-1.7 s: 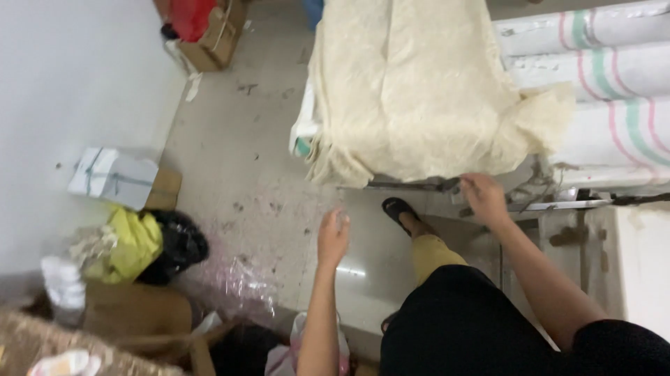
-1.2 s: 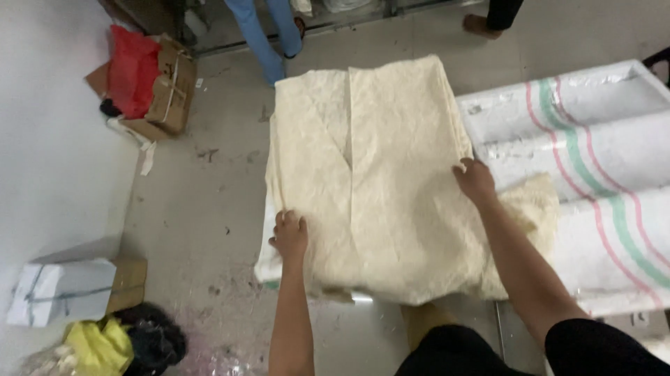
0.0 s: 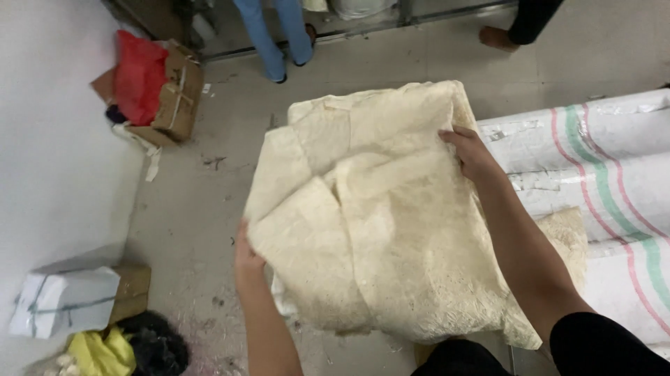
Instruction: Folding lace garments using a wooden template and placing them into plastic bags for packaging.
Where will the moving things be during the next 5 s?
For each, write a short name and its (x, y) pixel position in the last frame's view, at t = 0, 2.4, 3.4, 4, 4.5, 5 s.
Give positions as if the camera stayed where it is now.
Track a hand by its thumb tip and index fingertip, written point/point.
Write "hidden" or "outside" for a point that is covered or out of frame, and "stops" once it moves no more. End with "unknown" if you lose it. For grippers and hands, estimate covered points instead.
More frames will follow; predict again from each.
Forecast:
cream lace garment: (366, 214) outside outside outside outside outside
left hand: (269, 246)/(247, 224) outside outside outside outside outside
right hand: (439, 133)/(439, 132) outside outside outside outside outside

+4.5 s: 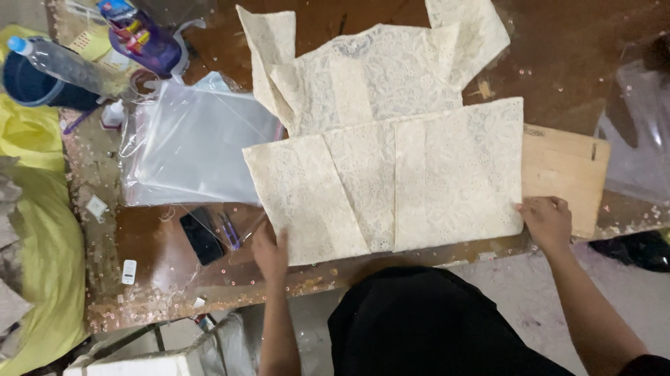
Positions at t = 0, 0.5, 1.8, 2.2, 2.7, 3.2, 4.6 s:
wooden template board: (560, 178) (560, 178) (560, 178) (560, 187) outside (392, 120) (359, 75)
left hand: (287, 229)/(267, 222) (400, 235)/(405, 211) (406, 245)/(408, 215) (413, 238)/(413, 213) (369, 199)/(360, 176) (358, 196)/(350, 171) (347, 210)/(343, 189)
right hand: (515, 205)/(524, 201) (389, 242)/(378, 236) (470, 198)/(474, 185) (577, 194)/(608, 203) outside (387, 79)/(384, 68) (356, 150)/(356, 132)

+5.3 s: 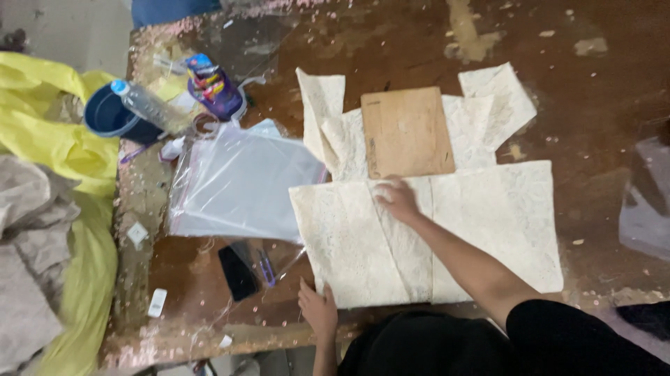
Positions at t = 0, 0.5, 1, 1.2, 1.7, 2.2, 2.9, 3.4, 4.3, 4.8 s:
cream lace garment: (421, 204) (443, 203) (461, 196) (451, 192) (420, 178) (456, 183) (486, 205) (487, 204) (471, 187) (472, 168)
left hand: (326, 285)/(302, 281) (372, 271)/(370, 252) (441, 264)/(442, 251) (409, 253)/(411, 246) (358, 254)/(345, 250) (416, 256)/(406, 230) (428, 277)/(431, 254) (421, 305)/(421, 278) (429, 270)/(429, 255) (424, 267)/(424, 249)
right hand: (376, 201)/(374, 190) (357, 236)/(345, 220) (449, 234)/(452, 213) (437, 219)/(442, 207) (308, 161)/(309, 157) (406, 146)/(416, 128) (434, 292)/(439, 273) (458, 281)/(453, 261) (473, 142)/(470, 136) (503, 114)/(521, 106)

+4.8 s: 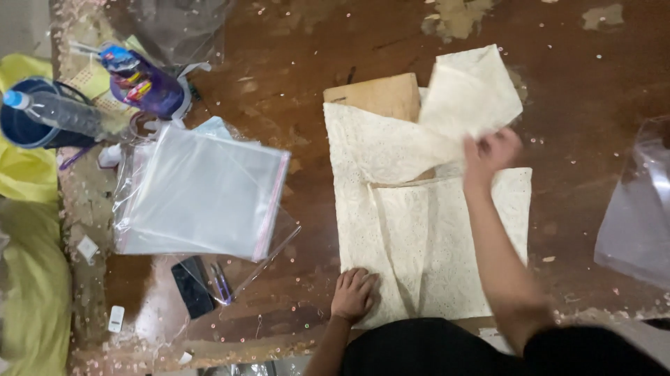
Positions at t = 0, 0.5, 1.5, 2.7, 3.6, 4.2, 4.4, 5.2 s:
cream lace garment: (424, 198) (425, 223) (426, 264) (423, 211) (413, 222) (398, 221) (401, 214) (370, 224)
left hand: (373, 294)/(376, 274) (372, 299)/(378, 285) (372, 314)/(377, 300) (337, 161)/(322, 154) (426, 286)/(437, 272) (432, 315)/(433, 307) (465, 282)/(459, 256) (392, 323)/(387, 326)
right hand: (463, 137)/(486, 127) (464, 218)/(461, 191) (534, 241)/(546, 219) (426, 186)/(426, 166) (465, 203)/(481, 185) (385, 222)/(390, 207) (462, 172)/(464, 169) (369, 283)/(367, 265)

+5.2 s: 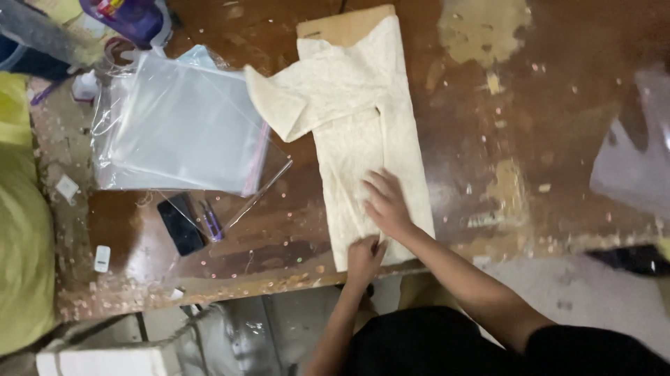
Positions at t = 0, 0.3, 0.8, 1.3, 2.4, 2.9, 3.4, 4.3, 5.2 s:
cream lace garment: (361, 141) (352, 160) (365, 150) (364, 135) (348, 119) (366, 101) (368, 125) (358, 137) (361, 140)
left hand: (384, 243)/(379, 248) (380, 262)/(375, 244) (377, 256)/(375, 239) (308, 124)/(281, 116) (242, 157)/(227, 152) (427, 51)/(407, 24) (373, 82)/(361, 65) (352, 149)/(340, 135) (349, 237)/(363, 222)
right hand: (360, 201)/(358, 182) (394, 265)/(392, 242) (375, 242)/(374, 222) (391, 224)/(386, 202) (358, 118)/(352, 97) (363, 126)/(356, 101) (356, 133)/(361, 120) (346, 133)/(341, 118) (439, 203)/(417, 197)

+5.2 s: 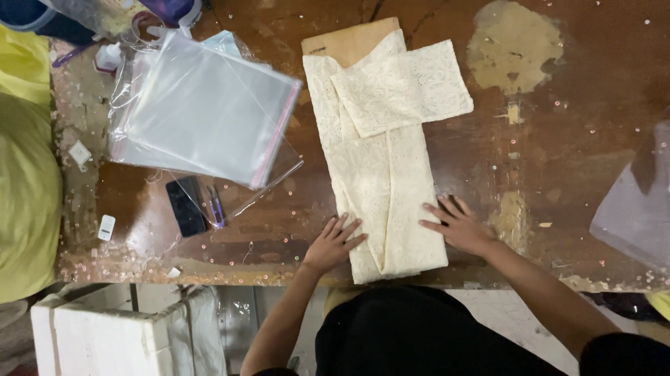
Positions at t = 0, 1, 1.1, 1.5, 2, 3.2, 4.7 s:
cream lace garment: (377, 157) (360, 79) (361, 88) (378, 147) (376, 182) (383, 169) (368, 207)
wooden template board: (351, 43) (343, 24) (344, 25) (404, 203) (390, 248) (395, 240) (395, 240)
left hand: (350, 248)/(366, 237) (320, 70)/(303, 70) (320, 76)/(301, 73) (308, 189)/(308, 191) (327, 225)/(320, 220) (341, 202)/(322, 190) (395, 253)/(396, 235)
right hand: (442, 230)/(421, 221) (389, 62)/(400, 66) (390, 71)/(398, 70) (424, 159)/(427, 137) (430, 201)/(438, 190) (451, 157)/(464, 148) (447, 201)/(451, 189)

